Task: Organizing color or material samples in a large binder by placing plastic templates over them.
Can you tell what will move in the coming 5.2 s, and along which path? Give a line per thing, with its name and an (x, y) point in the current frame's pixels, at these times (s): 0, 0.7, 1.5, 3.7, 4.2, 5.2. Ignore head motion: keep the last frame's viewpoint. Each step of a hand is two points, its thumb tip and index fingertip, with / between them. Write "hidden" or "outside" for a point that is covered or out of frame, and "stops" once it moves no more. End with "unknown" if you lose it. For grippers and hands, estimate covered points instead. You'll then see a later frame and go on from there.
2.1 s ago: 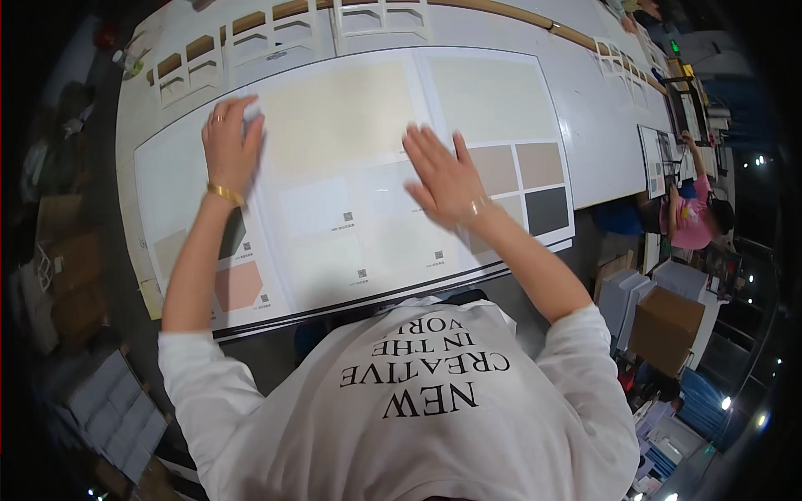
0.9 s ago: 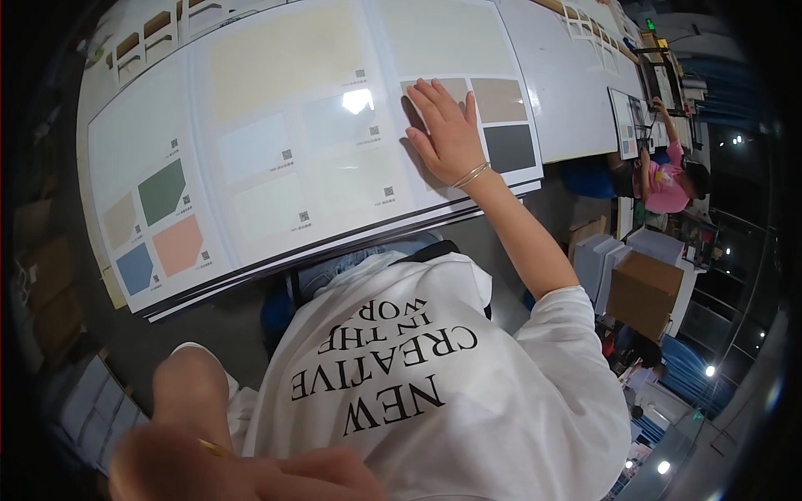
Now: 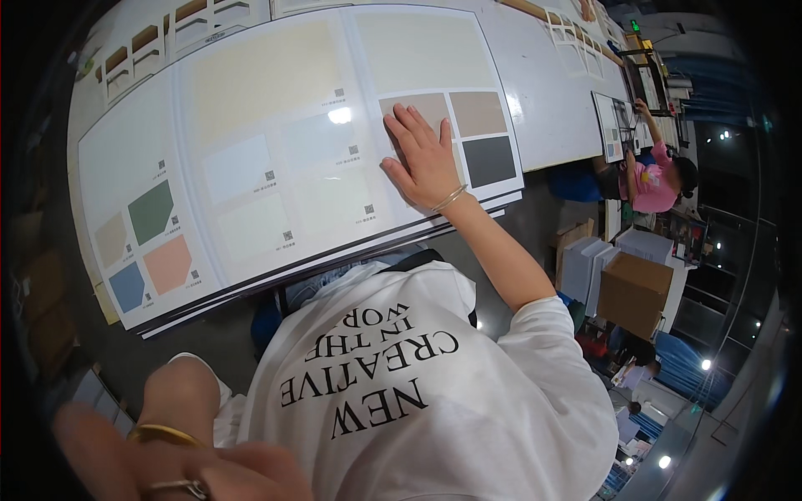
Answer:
tri-fold color sample board with QR codes: (278, 133) (278, 133) (278, 133) (278, 133) (322, 122) (359, 124)
right hand: (403, 164)/(411, 122) (414, 165)/(425, 125) (266, 133)/(253, 101) (315, 267)/(302, 257) (536, 191)/(538, 191) (558, 198)/(553, 188)

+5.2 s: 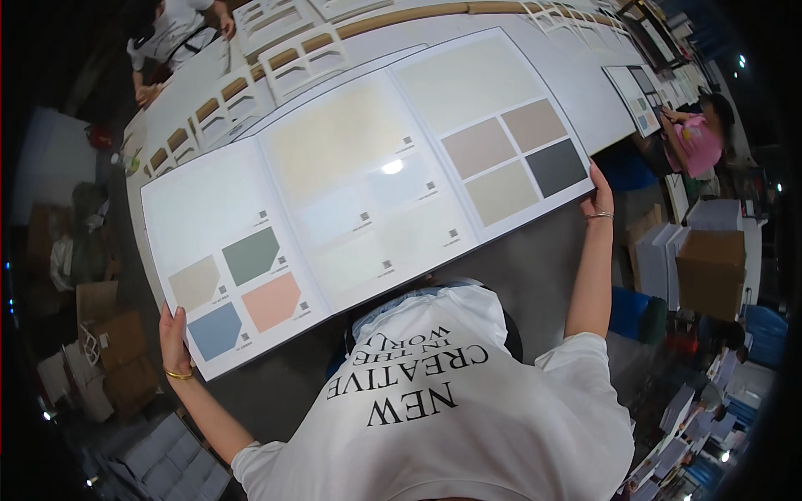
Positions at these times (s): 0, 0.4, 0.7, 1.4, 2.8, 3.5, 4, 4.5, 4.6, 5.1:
tri-fold color sample board with QR codes: (357, 188) (500, 134) (565, 131) (573, 127) (585, 104) stops
white plastic cut-out template: (170, 154) (170, 154) (170, 154) (170, 154) (170, 154) (170, 154) (177, 179) (135, 166) (126, 155) (127, 186)
left hand: (182, 307)/(181, 290) (320, 216)/(314, 186) (481, 146)/(473, 132) (549, 186)/(543, 157) (162, 250)/(158, 249) (216, 226)/(210, 214) (211, 225)/(206, 218) (134, 187)/(129, 181) (114, 184)/(111, 178) (38, 255)/(52, 237)
right hand: (589, 165)/(583, 156) (584, 178)/(574, 174) (624, 172)/(611, 164) (557, 178)/(543, 176) (372, 252)/(373, 208) (382, 267)/(387, 222) (379, 267)/(385, 222) (373, 256)/(373, 213) (355, 242)/(347, 206) (164, 173)/(130, 173)

